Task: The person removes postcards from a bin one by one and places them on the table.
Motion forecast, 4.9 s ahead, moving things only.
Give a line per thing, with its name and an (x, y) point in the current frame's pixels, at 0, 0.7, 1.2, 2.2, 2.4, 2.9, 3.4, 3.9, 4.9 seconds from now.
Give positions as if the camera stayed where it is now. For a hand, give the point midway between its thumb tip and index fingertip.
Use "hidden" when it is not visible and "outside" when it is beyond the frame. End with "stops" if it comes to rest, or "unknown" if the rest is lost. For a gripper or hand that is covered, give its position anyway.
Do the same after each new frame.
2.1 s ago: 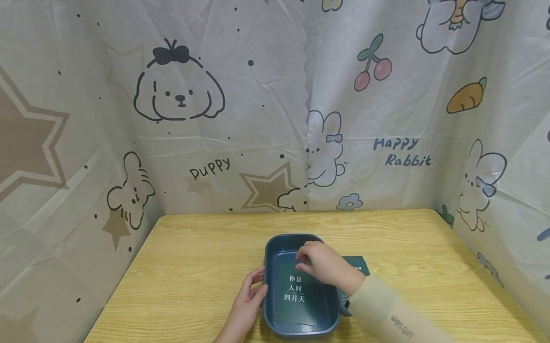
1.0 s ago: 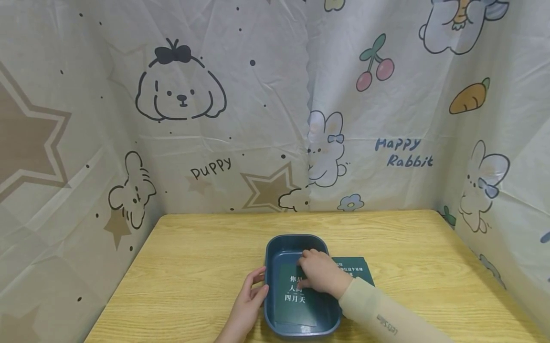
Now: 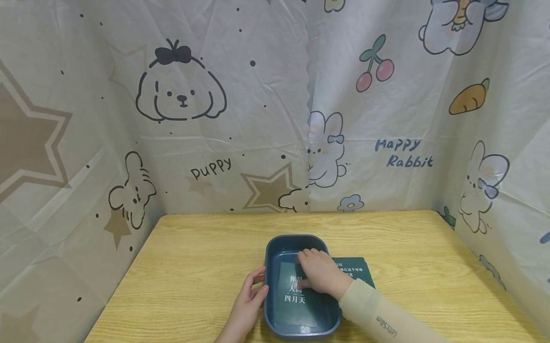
dark green postcard with large white Chinese characters: (297, 293) (295, 294) (295, 294) (316, 271) (328, 268) (354, 268) (364, 271) (360, 278) (357, 283)
right hand: (291, 273) (289, 269) (287, 259) (307, 236) (317, 234) (340, 234) (349, 240) (344, 248) (341, 254)

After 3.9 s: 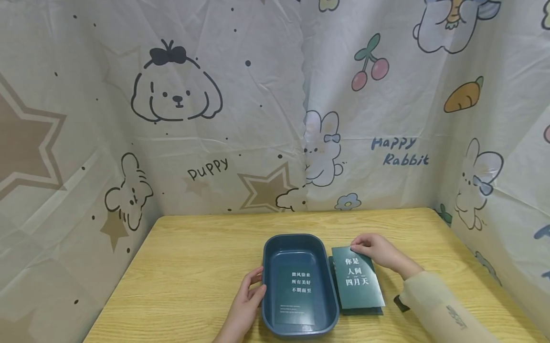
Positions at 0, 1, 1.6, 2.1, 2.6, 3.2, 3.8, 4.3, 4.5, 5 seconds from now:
right hand: (341, 246) (338, 252) (339, 253) (340, 253) (341, 255) (342, 254) (342, 254) (333, 243) (322, 244) (298, 262)

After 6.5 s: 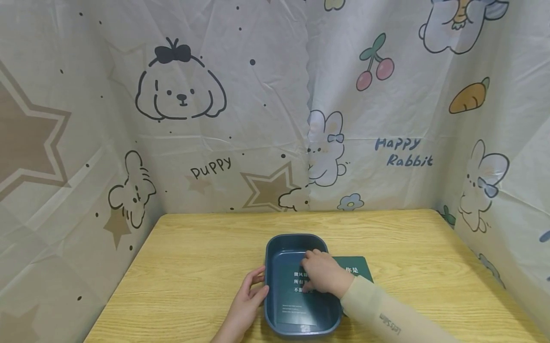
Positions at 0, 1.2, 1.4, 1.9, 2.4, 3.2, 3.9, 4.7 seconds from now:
dark green postcard with three lines of Chinese text and fine print: (299, 293) (298, 293) (298, 293) (297, 291) (299, 287) (350, 259) (360, 275) (357, 281)
right hand: (297, 276) (296, 274) (295, 274) (293, 264) (292, 253) (340, 226) (346, 244) (344, 251)

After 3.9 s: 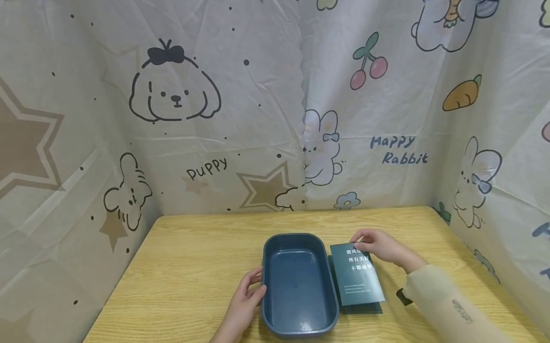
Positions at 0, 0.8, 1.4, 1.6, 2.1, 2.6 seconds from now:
right hand: (343, 242) (341, 250) (344, 253) stops

